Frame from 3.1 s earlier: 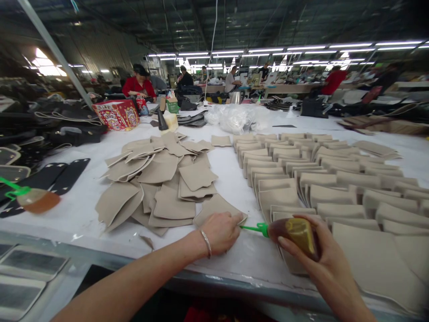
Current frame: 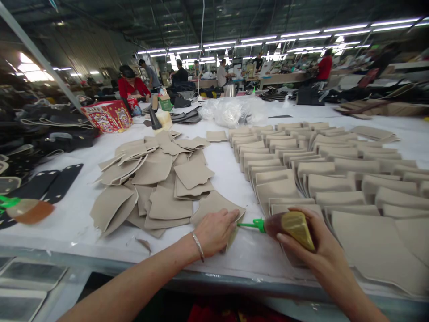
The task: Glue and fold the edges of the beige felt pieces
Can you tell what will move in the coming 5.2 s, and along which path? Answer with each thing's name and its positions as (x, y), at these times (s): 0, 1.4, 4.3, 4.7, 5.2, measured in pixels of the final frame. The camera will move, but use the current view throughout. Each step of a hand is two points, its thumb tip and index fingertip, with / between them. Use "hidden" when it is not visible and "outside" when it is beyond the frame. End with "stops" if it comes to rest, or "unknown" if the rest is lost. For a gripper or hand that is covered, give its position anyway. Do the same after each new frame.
amber glue bottle with green nozzle: (288, 228) hidden (376, 266) (376, 267) (363, 265)
beige felt piece: (217, 214) (209, 139) (216, 137) stops
beige felt piece: (193, 173) (193, 173) (216, 225) (213, 226) (206, 218)
left hand: (235, 223)/(239, 215) (202, 145)/(199, 148) (246, 240)/(239, 218) (235, 246)/(231, 226) (224, 242)/(226, 226)

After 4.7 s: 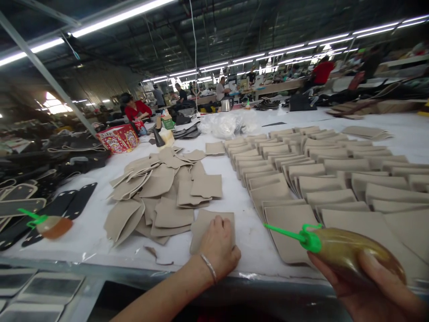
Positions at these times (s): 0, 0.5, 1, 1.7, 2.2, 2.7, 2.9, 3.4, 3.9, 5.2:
amber glue bottle with green nozzle: (349, 253) (334, 251) (302, 242) (267, 231) (272, 228) (274, 233) (273, 235) (270, 245) (265, 262) (271, 239)
beige felt piece: (212, 231) (206, 224) stops
left hand: (232, 248)/(229, 230) (222, 245)/(225, 231) (221, 230)/(232, 225) stops
right hand: (356, 248)/(337, 236) (327, 253)/(330, 226) unknown

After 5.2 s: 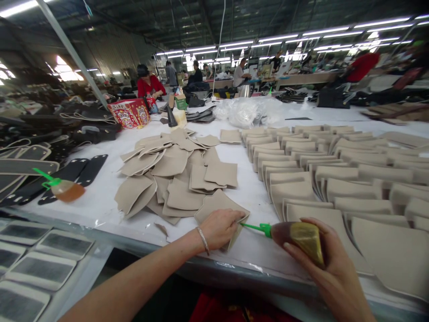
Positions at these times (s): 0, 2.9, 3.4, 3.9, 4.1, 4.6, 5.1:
amber glue bottle with green nozzle: (296, 240) hidden hidden (378, 270) (374, 269) (371, 266) hidden
beige felt piece: (222, 212) (231, 137) stops
beige felt piece: (221, 174) (225, 184) (225, 200) (224, 216) (224, 214) (223, 213) (222, 210)
left hand: (235, 223)/(248, 217) (241, 187)/(236, 173) (228, 223)/(233, 206) (241, 238)/(239, 223) (244, 238)/(239, 219) (243, 234)/(242, 216) (236, 218)/(243, 216)

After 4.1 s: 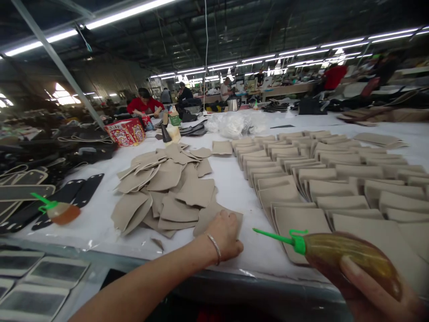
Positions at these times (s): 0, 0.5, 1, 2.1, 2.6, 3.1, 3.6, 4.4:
amber glue bottle with green nozzle: (345, 259) (342, 257) hidden (283, 233) (283, 231) (277, 252) (281, 247) (282, 242)
left hand: (237, 245)/(233, 226) (236, 241)/(235, 223) (229, 225)/(236, 223) (232, 229)/(238, 222) stops

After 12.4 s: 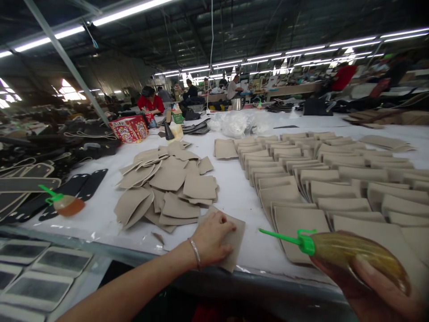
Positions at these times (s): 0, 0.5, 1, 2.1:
amber glue bottle with green nozzle: (352, 257) hidden hidden (290, 241)
beige felt piece: (223, 236) (216, 230) (215, 227) (216, 224)
left hand: (231, 251)/(236, 231) (236, 251)/(233, 232) (232, 234)/(238, 227) (234, 235)/(241, 227)

